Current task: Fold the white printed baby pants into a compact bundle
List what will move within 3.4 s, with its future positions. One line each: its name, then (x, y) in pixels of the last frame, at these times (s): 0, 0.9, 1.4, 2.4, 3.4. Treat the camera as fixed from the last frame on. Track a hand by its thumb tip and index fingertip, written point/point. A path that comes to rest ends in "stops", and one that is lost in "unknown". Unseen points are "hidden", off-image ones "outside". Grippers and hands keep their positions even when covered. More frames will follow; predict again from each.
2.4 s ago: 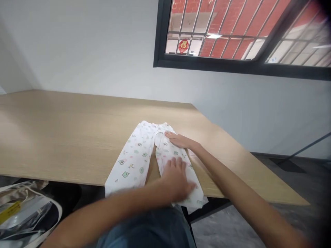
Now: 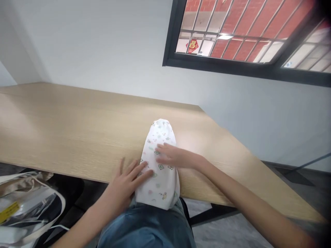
white printed baby pants: (158, 165) (164, 192) (161, 168) (160, 167) (165, 162)
left hand: (131, 187)/(153, 173) (163, 199)/(154, 190) (159, 141)/(162, 137) (154, 189)/(161, 165) (158, 153)/(156, 140)
right hand: (157, 162)/(154, 152) (188, 211)/(176, 198) (172, 158)/(160, 152) (170, 185)/(166, 167) (176, 154)/(173, 143)

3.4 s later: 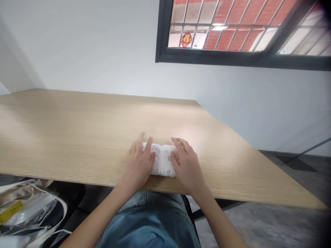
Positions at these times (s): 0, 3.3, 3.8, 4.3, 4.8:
white printed baby pants: (161, 159) (192, 158) (167, 165) (165, 158) (157, 157)
left hand: (153, 151)/(152, 138) (164, 105)/(169, 113) (146, 135)/(146, 131) unknown
right hand: (172, 151)/(168, 139) (224, 128)/(219, 134) (180, 134)/(177, 135) (158, 136)/(148, 135) (149, 127)/(147, 129)

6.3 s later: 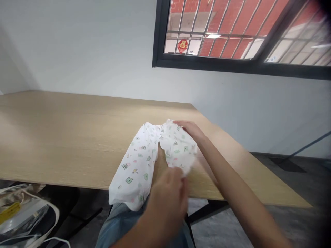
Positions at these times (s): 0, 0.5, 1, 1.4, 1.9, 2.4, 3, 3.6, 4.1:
white printed baby pants: (155, 155) (137, 164) (147, 164) (147, 160) (147, 162) (144, 189) (147, 157) (146, 164) (149, 180)
left hand: (182, 181)/(185, 182) (118, 186)/(125, 179) (152, 148)/(151, 146) (152, 208)/(156, 179) (134, 186)/(143, 181) (131, 203)/(136, 195) (149, 163)/(156, 153) (151, 151)/(154, 141) (136, 199)/(139, 190)
right hand: (174, 123)/(172, 126) (145, 134)/(139, 130) (150, 137)/(145, 141) (151, 129)/(149, 126) (155, 205)/(150, 182) (157, 209)/(149, 199) (152, 181)/(145, 175) (151, 196)/(144, 177) (172, 202)/(156, 187)

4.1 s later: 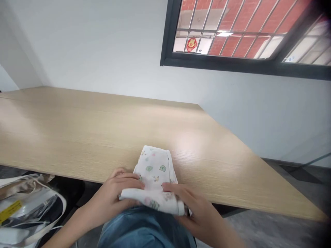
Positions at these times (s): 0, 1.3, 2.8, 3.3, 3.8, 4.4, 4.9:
white printed baby pants: (155, 180) (162, 165) hidden (249, 206) (169, 162) (166, 152) (161, 151)
left hand: (141, 197)/(144, 189) (156, 150)/(156, 154) unknown
right hand: (177, 204)/(162, 187) (173, 178)/(166, 180) unknown

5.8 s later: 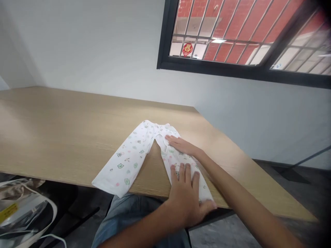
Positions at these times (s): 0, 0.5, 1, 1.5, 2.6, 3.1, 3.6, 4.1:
white printed baby pants: (156, 152) (156, 154) (133, 157) (132, 157) (157, 168) (159, 164) (152, 187) (149, 163)
left hand: (219, 205)/(198, 172) (198, 198)/(201, 189) (132, 171)/(120, 158) (115, 184)/(120, 176) (129, 193)/(154, 185) (144, 186)/(157, 178) (138, 166)/(140, 166) (140, 159)/(145, 148)
right hand: (169, 142)/(164, 138) (175, 134)/(172, 135) (155, 115)/(153, 120) (140, 133)/(136, 134) (153, 154)/(154, 156) (176, 198)/(167, 194) (169, 178)/(159, 165) (160, 160)/(153, 157)

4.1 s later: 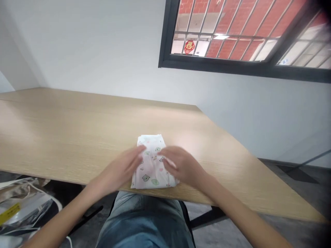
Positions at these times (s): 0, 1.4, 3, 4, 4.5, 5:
white printed baby pants: (153, 163) (161, 198) (156, 167) hidden (265, 205) (160, 162)
left hand: (143, 159)/(149, 148) (141, 206)/(149, 197) (150, 171)/(148, 169) unknown
right hand: (164, 160)/(156, 157) (187, 216)/(164, 191) (166, 167)/(164, 164) unknown

